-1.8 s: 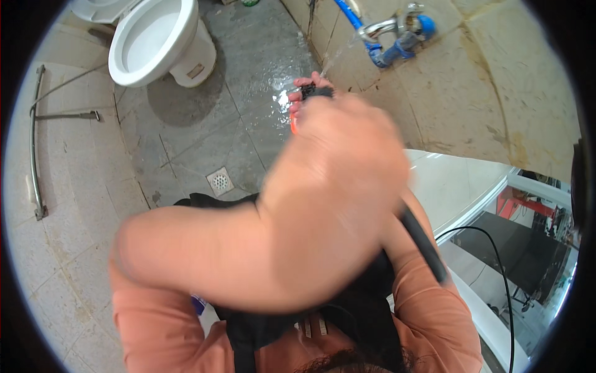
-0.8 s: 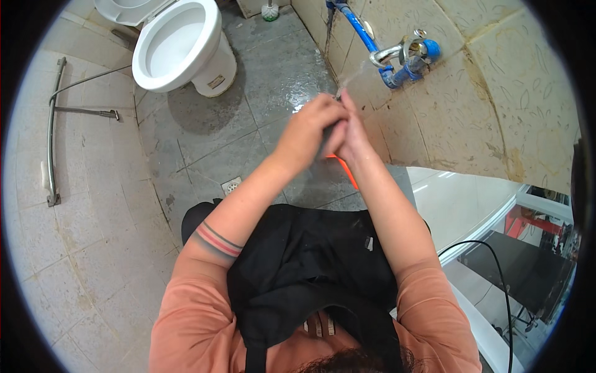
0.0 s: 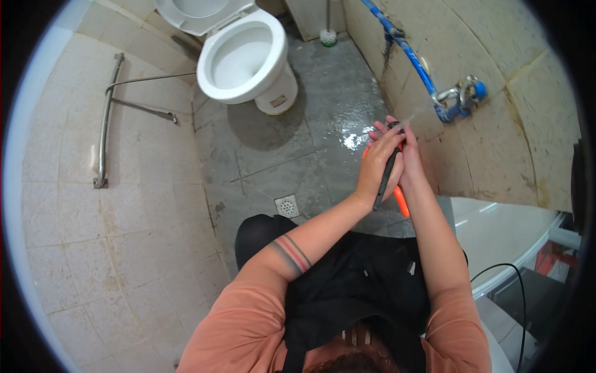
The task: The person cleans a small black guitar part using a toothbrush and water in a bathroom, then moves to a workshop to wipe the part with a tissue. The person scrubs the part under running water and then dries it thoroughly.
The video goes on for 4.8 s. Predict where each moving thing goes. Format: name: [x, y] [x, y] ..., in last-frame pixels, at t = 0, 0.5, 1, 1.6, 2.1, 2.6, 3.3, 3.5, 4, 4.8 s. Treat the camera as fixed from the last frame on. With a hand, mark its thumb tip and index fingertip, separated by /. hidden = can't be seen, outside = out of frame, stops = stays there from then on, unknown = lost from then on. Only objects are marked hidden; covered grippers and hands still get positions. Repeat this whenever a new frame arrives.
small black guitar bridge: [395, 128] [399, 129] [386, 141] [396, 144] [405, 147] [393, 141] [385, 139] [393, 134] [392, 137] [394, 148]
black detailing brush with orange collar: [389, 168] [370, 160] [363, 145] [376, 157] hidden hidden hidden [350, 167] [368, 140] [368, 156]
blue toothbrush: hidden hidden hidden [382, 173] hidden hidden hidden [359, 151] [363, 137] [364, 146]
left hand: [399, 155]/[400, 133] [390, 148]/[399, 145] [384, 133]/[392, 131] [383, 154]/[384, 151] [386, 158]/[392, 155] [385, 160]/[387, 156] [379, 166]/[378, 162] [375, 156]/[372, 151] [385, 139]/[382, 133] [387, 141]/[385, 138]
right hand: [407, 124]/[388, 122] [406, 115]/[385, 114] [397, 119]/[378, 121] [392, 100]/[392, 109] [409, 126]/[396, 128] [409, 122]/[382, 126] [387, 121]/[382, 132] [392, 125]/[387, 124] [405, 128]/[394, 127] [407, 136]/[398, 126]

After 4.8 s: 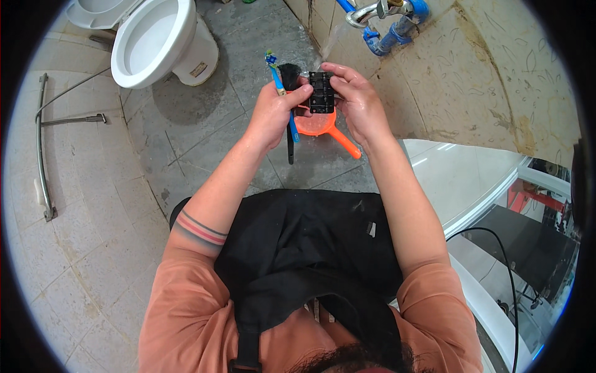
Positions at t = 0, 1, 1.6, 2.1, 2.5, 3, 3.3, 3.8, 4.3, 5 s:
small black guitar bridge: [320, 92] [320, 85] [318, 91] [314, 91] [311, 89] [314, 82] [315, 76] [314, 80] [315, 87] [328, 95]
black detailing brush with orange collar: [290, 107] [289, 105] [286, 109] [286, 109] [283, 108] [285, 104] [284, 94] [286, 102] [293, 112] [271, 110]
blue toothbrush: [283, 96] [279, 92] [279, 98] [278, 97] [275, 95] [278, 94] [277, 89] [276, 91] [283, 99] [300, 90]
left hand: [309, 85]/[308, 83] [305, 80]/[305, 77] [304, 86]/[305, 82] [302, 86]/[302, 80] [297, 84]/[300, 80] [304, 81]/[303, 72] [303, 79]/[301, 71] [301, 77]/[301, 72] [304, 84]/[303, 81] [301, 101]/[296, 84]
right hand: [334, 77]/[323, 67] [336, 76]/[327, 61] [331, 81]/[323, 67] [325, 73]/[316, 70] [327, 74]/[316, 67] [330, 74]/[321, 60] [330, 71]/[321, 63] [326, 71]/[320, 62] [381, 45]/[383, 61] [325, 77]/[321, 79]

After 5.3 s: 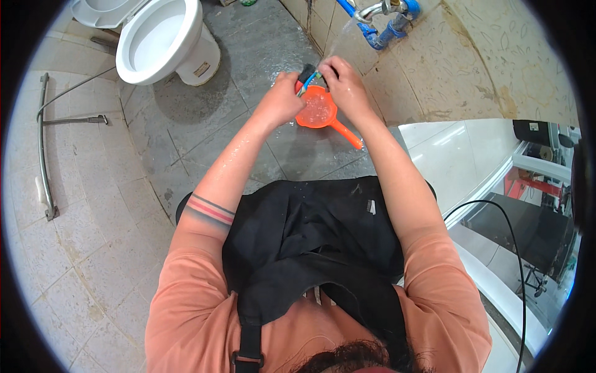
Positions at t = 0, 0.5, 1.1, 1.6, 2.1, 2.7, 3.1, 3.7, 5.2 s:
small black guitar bridge: [330, 74] [334, 81] [327, 67] [323, 67] [320, 61] [314, 67] [315, 65] [326, 59] hidden
black detailing brush with orange collar: [297, 87] [282, 105] [294, 112] [290, 108] [288, 107] [282, 99] [272, 109] [297, 89] hidden
blue toothbrush: [304, 89] [288, 93] [304, 90] [306, 81] [301, 79] [296, 72] [288, 82] [288, 86] hidden
left hand: [300, 98]/[298, 78] [300, 96]/[296, 79] [299, 94]/[297, 97] [300, 82]/[296, 89] [299, 82]/[293, 89] [294, 76]/[287, 83] [287, 86]/[277, 92] [302, 83]/[305, 79] unknown
right hand: [322, 67]/[324, 67] [336, 65]/[331, 65] [340, 55]/[322, 55] [344, 55]/[319, 50] [343, 49]/[318, 45] [336, 52]/[309, 50] [335, 47]/[318, 47] [318, 57]/[321, 46] unknown

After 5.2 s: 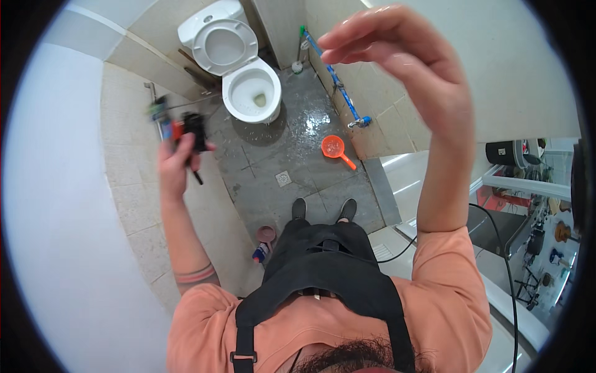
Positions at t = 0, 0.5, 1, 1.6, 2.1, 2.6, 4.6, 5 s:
small black guitar bridge: [193, 131] [196, 171] hidden hidden hidden hidden hidden [520, 166]
black detailing brush with orange collar: [181, 142] [194, 157] [185, 161] [177, 113] [196, 102] [268, 185] [369, 238] [488, 154]
blue toothbrush: [165, 126] [203, 157] [193, 166] [184, 119] [202, 112] hidden [373, 233] [490, 154]
left hand: [185, 132]/[191, 129] [194, 168]/[190, 161] [176, 165]/[172, 163] [166, 118]/[169, 113] [199, 112]/[196, 103] [270, 161]/[268, 159] [366, 249]/[359, 247] [494, 160]/[487, 155]
right hand: [380, 53]/[340, 35] [295, 184]/[285, 176] [352, 212]/[351, 205] [490, 246]/[480, 251] [380, 253]/[377, 251] [450, 227]/[448, 223] [469, 172]/[465, 173] [500, 164]/[494, 157]

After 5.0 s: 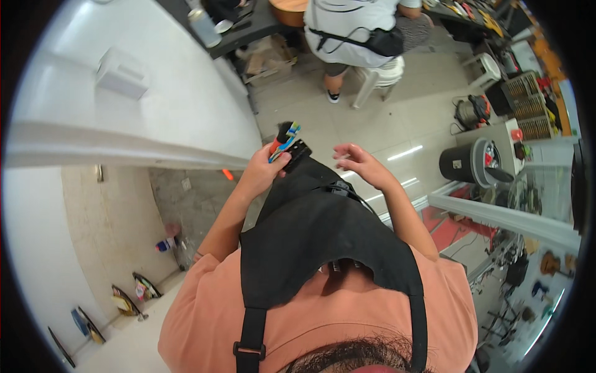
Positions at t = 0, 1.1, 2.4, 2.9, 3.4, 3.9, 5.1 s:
small black guitar bridge: [296, 155] [451, 68] [512, 32] [490, 34] [481, 20] stops
black detailing brush with orange collar: [277, 145] [404, 47] [497, 28] [474, 16] [474, 17] [486, 21] [505, 36]
blue toothbrush: [284, 145] [406, 51] [496, 25] [476, 17] [474, 18] [487, 19] [506, 40]
left hand: [288, 154]/[288, 148] [417, 63]/[410, 62] [501, 33]/[499, 32] [479, 20]/[475, 20] [479, 22]/[475, 20] [488, 24]/[487, 23] [480, 24]/[481, 27]
right hand: [342, 159]/[336, 150] [448, 75]/[436, 73] [507, 46]/[504, 42] [487, 43]/[485, 42] [476, 29]/[475, 29] [486, 23]/[483, 23] [505, 38]/[505, 39]

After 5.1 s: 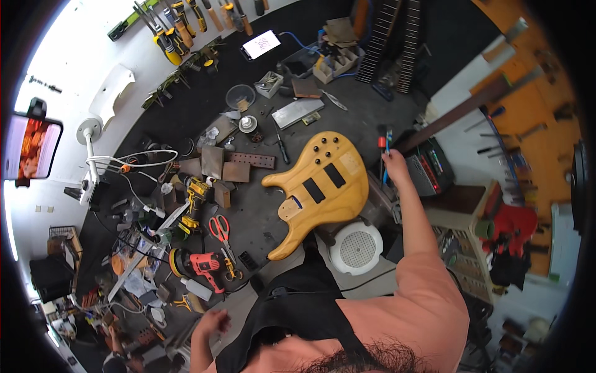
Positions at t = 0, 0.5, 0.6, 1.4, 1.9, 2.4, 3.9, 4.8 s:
black detailing brush with orange collar: [383, 146] [336, 57] [331, 54] hidden hidden hidden hidden hidden
blue toothbrush: [387, 157] [343, 57] [338, 54] hidden hidden hidden hidden hidden
white tissue: hidden hidden hidden hidden hidden hidden [123, 372] [183, 314]
left hand: [228, 313]/[230, 322] [255, 354]/[260, 358] [256, 355]/[261, 359] [261, 351]/[266, 351] [89, 358]/[87, 349] unknown
right hand: [382, 154]/[383, 158] [339, 63]/[344, 65] [336, 61]/[342, 61] [252, 220]/[264, 222] outside outside/[193, 371] outside/[127, 371] [173, 323]/[166, 322]

